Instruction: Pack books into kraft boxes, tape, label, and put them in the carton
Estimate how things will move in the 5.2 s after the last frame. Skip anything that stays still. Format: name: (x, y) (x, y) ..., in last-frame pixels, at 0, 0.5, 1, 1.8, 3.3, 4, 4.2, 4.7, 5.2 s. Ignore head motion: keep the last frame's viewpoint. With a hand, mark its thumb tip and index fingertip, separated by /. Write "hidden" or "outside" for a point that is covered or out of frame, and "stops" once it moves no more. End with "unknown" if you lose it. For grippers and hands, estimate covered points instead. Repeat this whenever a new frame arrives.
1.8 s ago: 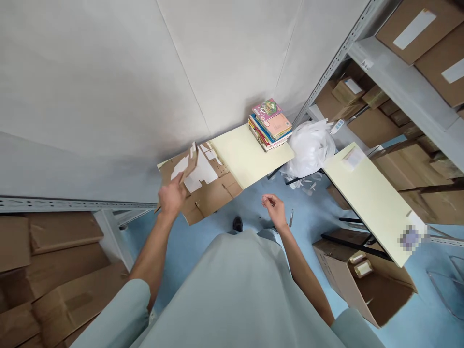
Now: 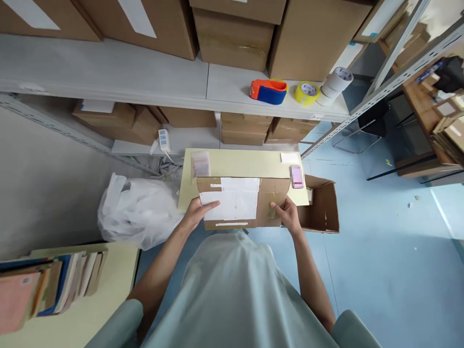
small kraft box with white labels: (243, 202) (242, 170) (251, 162) (256, 165) (256, 164) (253, 168) stops
left hand: (221, 201)/(218, 195) (225, 176)/(226, 170) (222, 164)/(228, 162) (243, 159)/(238, 163) (241, 168)/(239, 161) (238, 165)/(236, 165) (238, 166)/(236, 165) (242, 119)/(245, 119) (229, 113)/(236, 111)
right hand: (272, 203)/(274, 198) (261, 181)/(263, 174) (275, 158)/(271, 157) (274, 161)/(272, 161) (274, 160)/(271, 160) (269, 161)/(269, 165) (270, 162)/(269, 165) (269, 105)/(273, 96) (254, 105)/(267, 96)

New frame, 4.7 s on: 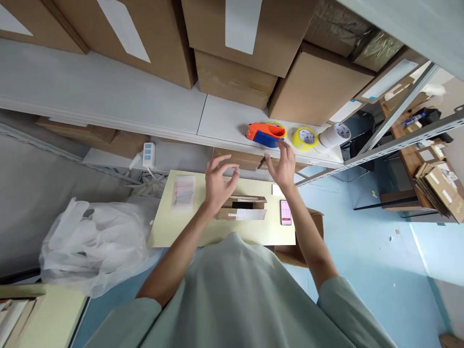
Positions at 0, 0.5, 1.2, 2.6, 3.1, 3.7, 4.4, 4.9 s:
small kraft box with white labels: (241, 208) (241, 208) (241, 208) (230, 206) (232, 205) (235, 209) (243, 212) (242, 212)
orange and blue tape dispenser: (266, 134) (261, 140) (240, 191) (226, 207) (227, 208) (226, 214) (255, 214) (265, 209)
left hand: (235, 169)/(238, 169) (220, 165)/(229, 164) (204, 195)/(210, 188) (215, 205)/(217, 208) (220, 204)/(219, 207) (232, 214)/(234, 198) (233, 218)/(232, 207) (231, 217)/(229, 206)
right hand: (266, 155)/(272, 143) (251, 148)/(265, 139) (232, 207)/(242, 188) (215, 213)/(242, 213) (216, 212)/(243, 214) (214, 219)/(242, 218) (245, 219)/(269, 219) (258, 213)/(267, 210)

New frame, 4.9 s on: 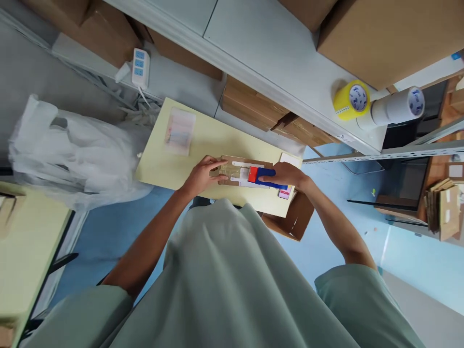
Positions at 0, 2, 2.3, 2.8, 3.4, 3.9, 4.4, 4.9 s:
small kraft box with white labels: (241, 173) (237, 165) (238, 165) (241, 167) (241, 167) (238, 165) (239, 166) (244, 157)
orange and blue tape dispenser: (267, 178) hidden (276, 179) (318, 84) (305, 75) stops
left hand: (227, 175)/(227, 162) (215, 151)/(213, 152) (217, 148)/(214, 144) (299, 93)/(305, 84) (219, 130)/(221, 122) (228, 162)/(215, 157) (214, 154)/(214, 158) (211, 170)/(213, 168)

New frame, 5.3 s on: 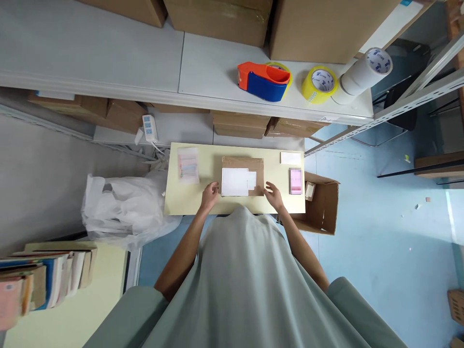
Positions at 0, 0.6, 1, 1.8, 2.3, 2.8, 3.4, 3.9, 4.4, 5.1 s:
book in translucent white sleeve: (188, 165) (188, 165) (188, 165) (188, 163) (189, 164) (191, 160) (229, 173) (259, 193) (256, 197) (249, 183)
left hand: (218, 189)/(221, 184) (210, 172)/(216, 172) (220, 182)/(215, 184) (196, 173)/(192, 174) (194, 171)/(180, 169) (188, 168)/(181, 170) (226, 179)/(218, 174) (242, 198)/(245, 166) (238, 195)/(248, 175) (234, 184)/(242, 177)
right hand: (260, 187)/(262, 182) (270, 176)/(269, 172) (261, 184)/(263, 187) (274, 181)/(275, 182) (274, 187)/(277, 189) (261, 175)/(262, 176) (247, 173)/(242, 172) (267, 191)/(259, 182) (262, 192)/(255, 186) (263, 190)/(263, 180)

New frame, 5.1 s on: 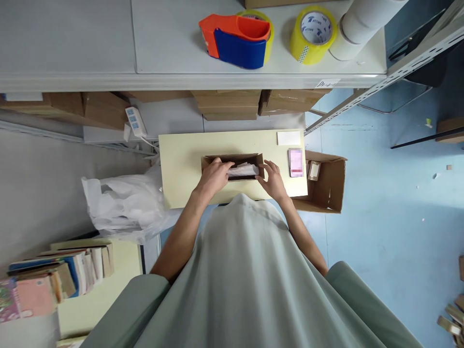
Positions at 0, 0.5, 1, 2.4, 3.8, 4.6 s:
small kraft box with white labels: (233, 165) (233, 172) (232, 170) (239, 175) (238, 170) (231, 166)
book in translucent white sleeve: (242, 170) (232, 171) (230, 172) hidden hidden hidden
left hand: (226, 173)/(234, 164) (225, 178)/(228, 166) (223, 186)/(211, 165) (221, 176)/(220, 174) (214, 171)/(218, 169) (209, 146)/(213, 144)
right hand: (257, 176)/(257, 166) (258, 175)/(257, 165) (245, 174)/(249, 172) (256, 171)/(260, 173) (259, 165)/(261, 168) (248, 100)/(251, 92)

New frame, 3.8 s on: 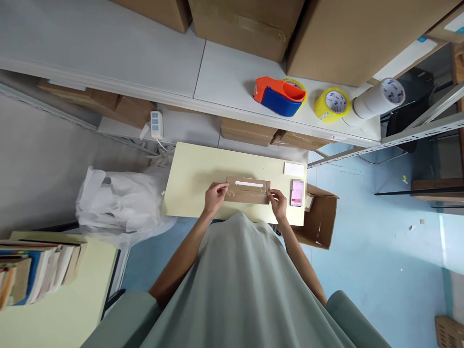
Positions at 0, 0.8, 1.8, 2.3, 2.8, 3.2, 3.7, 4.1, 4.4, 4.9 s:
orange and blue tape dispenser: (280, 97) (280, 97) (267, 137) (238, 200) (224, 207) (220, 205) (230, 210) (230, 207) (239, 197) (223, 193)
left hand: (225, 187)/(229, 186) (232, 165)/(235, 164) (232, 194)/(237, 190) (208, 186)/(223, 188) (202, 194)/(212, 197) (199, 193)/(210, 195) (207, 197)/(215, 200) (212, 196)/(220, 200) (220, 187)/(223, 190) (228, 189)/(231, 188)
right hand: (269, 190)/(268, 193) (282, 141)/(284, 135) (256, 149)/(270, 140) (238, 192)/(249, 203) (223, 196)/(239, 200) (224, 193)/(237, 202) (222, 210)/(239, 212) (224, 212)/(243, 210) (232, 200)/(254, 201) (216, 197)/(238, 196)

